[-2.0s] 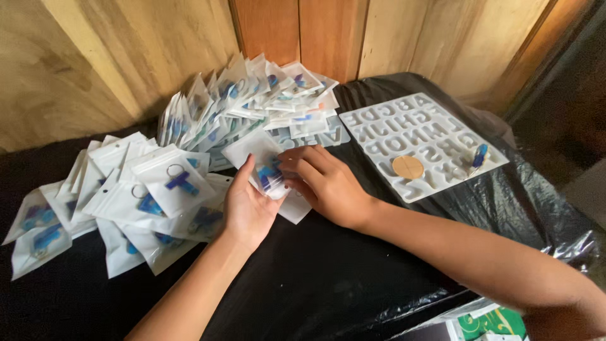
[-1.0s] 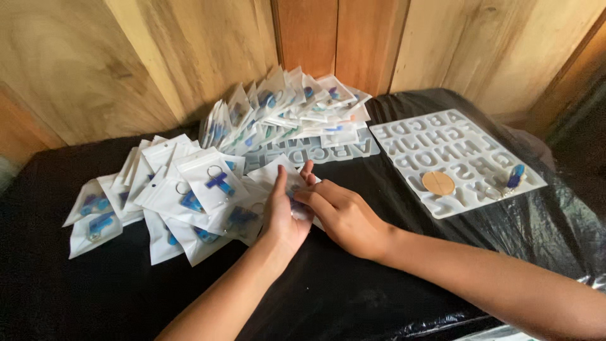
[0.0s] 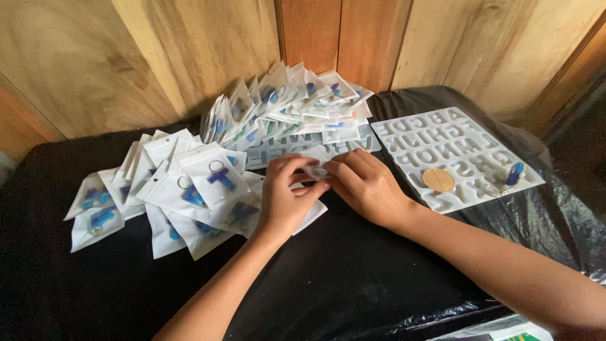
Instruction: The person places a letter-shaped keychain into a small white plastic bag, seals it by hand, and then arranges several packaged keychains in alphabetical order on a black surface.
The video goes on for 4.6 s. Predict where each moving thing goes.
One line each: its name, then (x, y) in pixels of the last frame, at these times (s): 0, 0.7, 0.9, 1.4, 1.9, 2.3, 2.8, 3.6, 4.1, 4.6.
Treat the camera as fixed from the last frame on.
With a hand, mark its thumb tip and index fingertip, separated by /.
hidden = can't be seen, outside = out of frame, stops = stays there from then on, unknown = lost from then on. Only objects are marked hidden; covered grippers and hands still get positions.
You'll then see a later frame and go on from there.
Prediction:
blue letter W keychain: (317, 171) (315, 165) (326, 177) (325, 182) (328, 180) (327, 173) (332, 156) (315, 180) (312, 182) (305, 182)
small white plastic bag: (315, 162) (322, 158) (332, 172) (330, 176) (334, 175) (333, 164) (319, 146) (293, 165) (293, 170) (292, 171)
left hand: (331, 184)/(316, 161) (297, 162)/(305, 156) (311, 176)/(309, 162) (305, 180)/(305, 181) (308, 180)/(307, 187) (307, 178)/(306, 184) (341, 179)/(320, 168) (307, 155)/(309, 148) (309, 167)/(320, 160) (314, 170)/(324, 162)
right hand: (327, 174)/(327, 170) (340, 150)/(355, 128) (333, 160)/(332, 145) (337, 167)/(332, 149) (338, 166)/(336, 143) (336, 166)/(358, 128) (340, 166)/(345, 131) (314, 189)/(316, 173) (317, 193)/(324, 188) (314, 191)/(321, 186)

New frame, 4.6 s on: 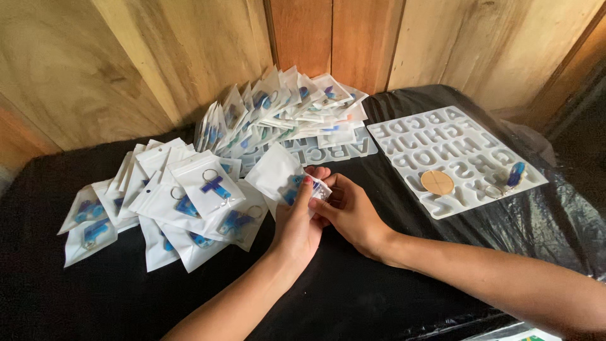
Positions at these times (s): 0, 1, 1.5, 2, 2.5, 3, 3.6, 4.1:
blue letter W keychain: (298, 189) (294, 194) (291, 191) (288, 199) (281, 203) (283, 199) (288, 199) (288, 197)
small white plastic bag: (285, 179) (286, 179) (277, 179) (275, 182) (274, 185) (273, 183) (279, 184) (282, 184)
left hand: (307, 177)/(317, 168) (284, 163)/(299, 167) (285, 159)/(297, 163) (287, 160)/(300, 158) (252, 156)/(309, 155) (241, 164)/(308, 153) (246, 166)/(308, 158) (257, 156)/(304, 161)
right hand: (308, 199)/(315, 193) (306, 208)/(314, 206) (308, 198)/(306, 199) (306, 202)/(296, 198) (299, 203)/(290, 201) (300, 207)/(293, 207) (305, 210)/(291, 208) (308, 205)/(299, 206)

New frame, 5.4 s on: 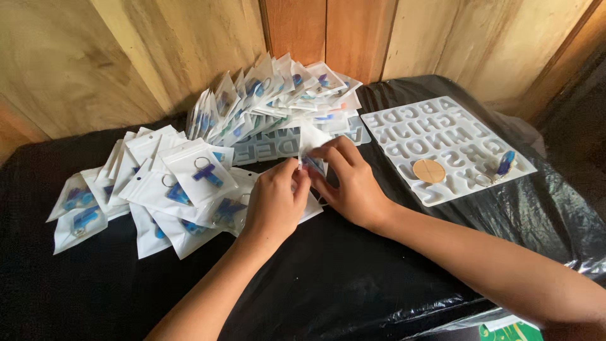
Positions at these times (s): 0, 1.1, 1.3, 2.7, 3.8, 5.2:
blue letter W keychain: (313, 165) (307, 144) (290, 152) (288, 147) (310, 177) (314, 186)
small white plastic bag: (313, 152) (303, 132) (299, 142) (276, 140) (304, 197) (308, 199)
left hand: (305, 170)/(302, 178) (298, 163)/(303, 158) (271, 157)/(281, 160) (292, 147)/(276, 136) (297, 161)/(298, 161) (296, 158)/(300, 161)
right hand: (311, 169)/(311, 155) (308, 158)/(318, 135) (329, 138)/(324, 130) (313, 163)/(317, 158) (313, 178)/(309, 159) (302, 206)/(300, 173)

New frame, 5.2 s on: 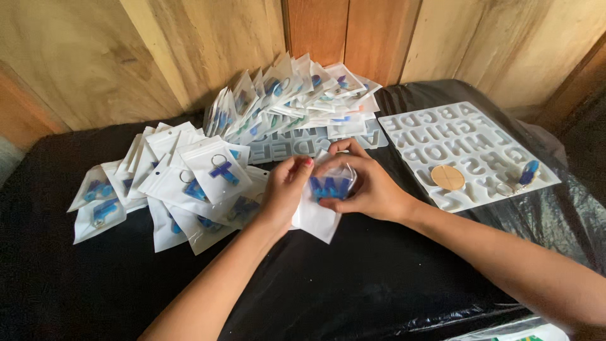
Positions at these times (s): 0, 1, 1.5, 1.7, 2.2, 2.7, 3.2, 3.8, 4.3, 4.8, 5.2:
blue letter W keychain: (329, 188) (319, 149) (315, 148) (309, 147) (310, 145) (317, 148) (310, 143) (321, 160) (293, 183) stops
small white plastic bag: (323, 200) (305, 151) (306, 150) (301, 149) (303, 146) (311, 148) (305, 138) (317, 155) (293, 180) (289, 178) (293, 182)
left hand: (312, 159)/(315, 161) (322, 164)/(307, 162) (324, 163)/(308, 160) (319, 162)/(303, 157) (318, 159)/(300, 152) (322, 165)/(303, 158) (301, 149)/(292, 144) (309, 158)/(305, 151) (258, 144)/(289, 136) (250, 146)/(293, 132) (258, 157)/(292, 143)
right hand: (318, 207)/(317, 174) (335, 163)/(342, 152) (337, 167)/(340, 158) (336, 167)/(331, 159) (336, 167)/(335, 153) (334, 167)/(336, 145) (332, 170)/(331, 150) (337, 167)/(333, 147) (310, 188)/(310, 186) (305, 197)/(296, 190) (314, 193)/(302, 197)

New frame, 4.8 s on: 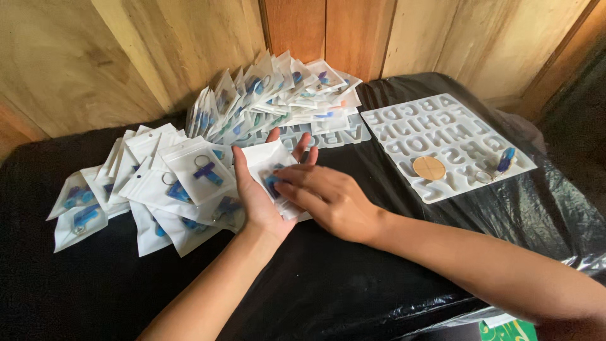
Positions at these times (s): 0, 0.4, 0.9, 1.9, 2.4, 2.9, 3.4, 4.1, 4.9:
blue letter W keychain: (275, 184) (277, 180) (277, 170) (277, 154) (318, 166) (321, 188) (325, 192) (322, 190) (318, 187)
small white plastic bag: (273, 175) (277, 179) (285, 178) (287, 152) (317, 155) (321, 177) (321, 181) (319, 178) (317, 177)
left hand: (233, 145)/(277, 130) (242, 156)/(277, 141) (275, 159)/(314, 151) (269, 143)/(275, 150) (313, 160)/(299, 146) (312, 162)/(302, 155) (324, 168)/(318, 161) (315, 162)/(309, 174) (298, 156)/(299, 170)
right hand: (288, 194)/(280, 188) (297, 190)/(286, 194) (297, 184)/(300, 183) (325, 162)/(329, 147) (353, 128)/(359, 115) (322, 145)/(321, 150) (323, 160)/(335, 173) (327, 156)/(339, 175) (338, 153)/(346, 172)

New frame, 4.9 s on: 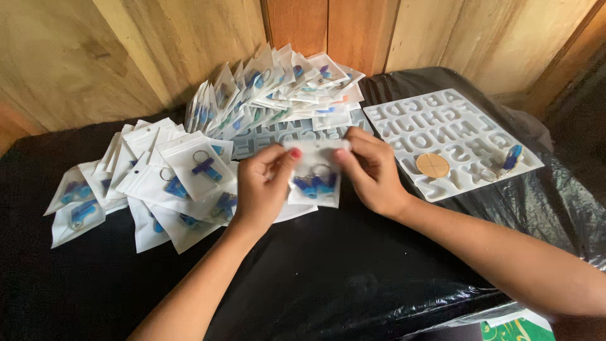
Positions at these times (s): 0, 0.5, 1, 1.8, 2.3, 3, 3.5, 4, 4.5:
blue letter W keychain: (315, 184) (231, 168) (255, 174) hidden hidden hidden hidden hidden hidden
small white plastic bag: (315, 173) (227, 157) (249, 168) (245, 155) stops
small white plastic bag: (295, 208) (283, 189) (322, 118) (291, 159) (301, 167) (300, 169) (301, 177) (302, 176) (291, 167)
blue resin letter keychain: (512, 157) (512, 157) (512, 157) (512, 157) (512, 157) (512, 157) (512, 157) (478, 127) (345, 156)
left hand: (296, 151)/(297, 166) (205, 124)/(207, 121) (233, 136)/(231, 130) (273, 142)/(284, 118) (327, 201)/(304, 128) (318, 184)/(314, 146) (325, 191)/(317, 153) (327, 197)/(313, 153) (315, 187)/(295, 145)
right hand: (336, 148)/(344, 168) (296, 211)/(300, 203) (347, 119)/(340, 139) (330, 155)/(330, 132) (319, 169)/(319, 142) (318, 168)/(319, 153) (455, 142)/(478, 118) (471, 123)/(470, 117) (340, 151)/(336, 143)

